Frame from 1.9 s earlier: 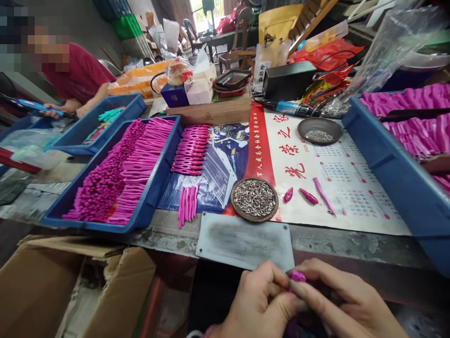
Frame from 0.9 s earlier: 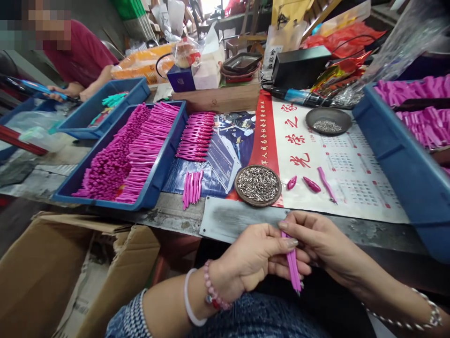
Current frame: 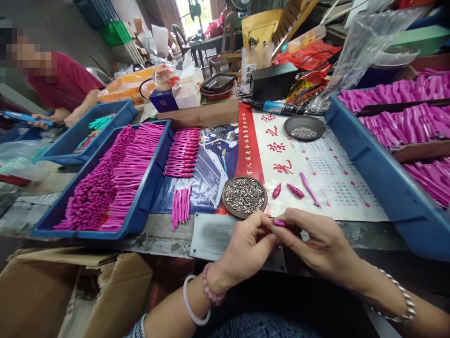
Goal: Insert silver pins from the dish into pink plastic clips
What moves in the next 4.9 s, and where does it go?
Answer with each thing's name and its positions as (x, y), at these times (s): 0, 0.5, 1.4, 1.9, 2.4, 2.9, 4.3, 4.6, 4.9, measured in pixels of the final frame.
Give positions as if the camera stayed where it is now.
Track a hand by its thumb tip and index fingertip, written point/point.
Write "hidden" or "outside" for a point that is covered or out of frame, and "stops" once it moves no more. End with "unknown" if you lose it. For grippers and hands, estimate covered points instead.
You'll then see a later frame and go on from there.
pink plastic clip handles: (278, 225) (276, 226) (288, 259) (282, 267) (274, 273) (269, 272) (277, 282) stops
pink plastic clip head: (295, 191) (295, 191) (295, 191) (295, 191) (295, 191) (284, 209) (287, 259) (287, 251) (283, 253)
left hand: (288, 235)/(277, 235) (286, 232)/(274, 235) (296, 236)/(295, 241) (271, 220)/(297, 248) (265, 247)/(286, 281) (261, 250)/(278, 278) (272, 257)/(286, 280) stops
right hand: (275, 227)/(279, 235) (274, 226)/(276, 235) (271, 221)/(285, 230) (276, 232)/(287, 248) (311, 178)/(310, 181) (281, 212)/(278, 207) (281, 238)/(276, 244) (280, 227)/(293, 242) (276, 229)/(289, 244)

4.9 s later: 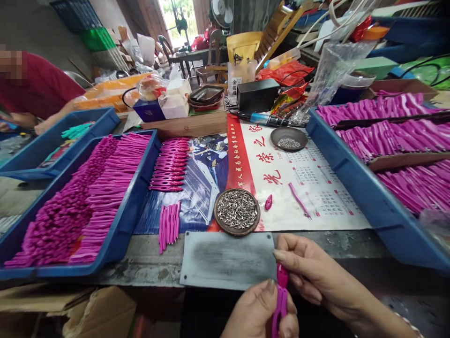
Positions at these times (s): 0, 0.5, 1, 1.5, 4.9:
pink plastic clip handles: (280, 310) (284, 314) (278, 323) (261, 305) (261, 282)
pink plastic clip head: (282, 275) (285, 276) (280, 296) (261, 279) (258, 263)
left hand: (271, 278)/(289, 305) (273, 282)/(295, 311) (272, 284)/(292, 318) (251, 274)/(269, 287) (254, 272)/(265, 279)
right hand: (273, 249)/(286, 263) (279, 249)/(291, 264) (268, 271)/(285, 284) (253, 252)/(268, 266) (256, 279)/(268, 278)

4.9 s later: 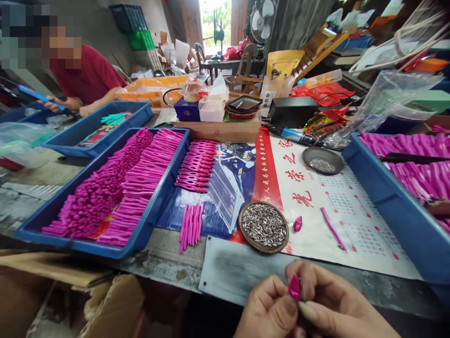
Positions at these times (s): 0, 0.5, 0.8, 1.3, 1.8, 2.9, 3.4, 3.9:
pink plastic clip handles: (295, 310) (297, 319) (295, 314) (279, 310) (269, 309) (280, 313) (284, 320) (289, 327)
pink plastic clip head: (295, 287) (297, 298) (296, 295) (281, 282) (273, 280) (283, 277) (294, 297) (292, 294)
left hand: (289, 296)/(297, 307) (292, 304)/(311, 322) (291, 305)/(309, 316) (268, 281)/(290, 303) (261, 276)/(286, 289) (276, 278)/(286, 305) (292, 301)/(310, 307) (289, 291)/(312, 308)
right hand: (299, 306)/(307, 308) (298, 336)/(285, 301) (289, 318)/(284, 302) (273, 225)/(269, 226) (270, 220)/(277, 229) unknown

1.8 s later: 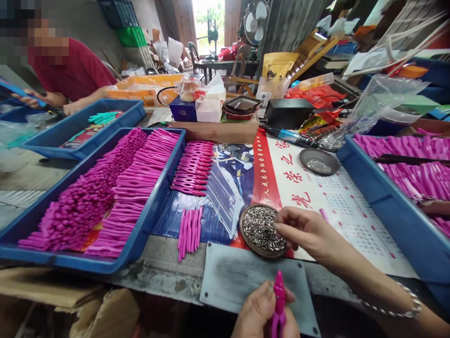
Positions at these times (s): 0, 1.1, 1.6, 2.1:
pink plastic clip handles: (278, 321) (289, 325) (294, 332) outside
pink plastic clip head: (279, 288) (289, 285) (303, 307) (302, 304)
left hand: (267, 285)/(293, 298) (283, 287)/(294, 315) (302, 313)/(320, 317) (298, 302)/(322, 318)

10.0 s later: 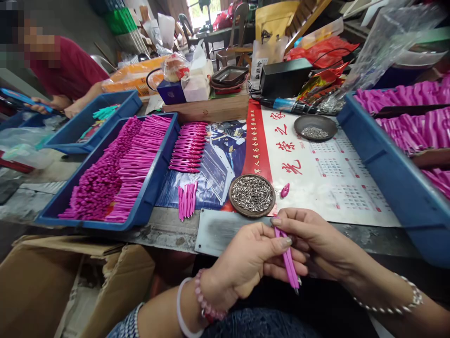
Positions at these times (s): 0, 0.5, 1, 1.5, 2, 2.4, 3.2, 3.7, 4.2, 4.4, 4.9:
pink plastic clip handles: (288, 258) (280, 250) (284, 220) (286, 221) (302, 253) (295, 258) (275, 264) (279, 266) (286, 270) stops
pink plastic clip head: (284, 191) (284, 191) (284, 191) (284, 191) (284, 191) (284, 191) (283, 194) (305, 219) (297, 241) (297, 241) (297, 237)
left hand: (301, 239)/(298, 246) (294, 237)/(282, 235) (297, 234)/(282, 234) (298, 232)/(285, 235) (300, 221)/(302, 235) (279, 222)/(303, 235) (268, 238)/(286, 258) (274, 243)/(290, 267) (280, 246)/(297, 270) stops
right hand: (273, 220)/(283, 234) (269, 217)/(277, 230) (281, 222)/(282, 230) (285, 223)/(284, 232) (290, 211)/(298, 227) (283, 219)/(291, 236) (283, 186)/(284, 187) (294, 213)/(291, 213) (293, 216)/(287, 237) (293, 218)/(288, 237) (291, 215)/(302, 236)

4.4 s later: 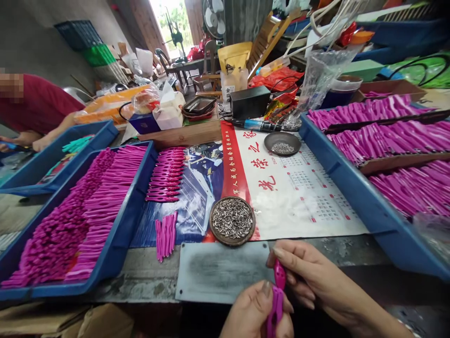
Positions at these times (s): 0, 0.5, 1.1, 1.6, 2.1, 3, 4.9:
pink plastic clip handles: (275, 311) (273, 308) (272, 306) (268, 300) (276, 305) (270, 323) (228, 285)
pink plastic clip head: (279, 274) (278, 269) (272, 272) (269, 268) (282, 274) (271, 293) (228, 257)
left hand: (265, 281)/(286, 308) (264, 281)/(285, 308) (264, 278)/(282, 302) (261, 274)/(280, 297) (268, 281)/(288, 309) (263, 281)/(286, 313) (222, 262)/(239, 268)
right hand: (271, 248)/(272, 268) (269, 245)/(285, 265) (260, 248)/(278, 266) (261, 244)/(275, 262) (277, 253)/(273, 266) (265, 268)/(263, 283) (230, 212)/(232, 221)

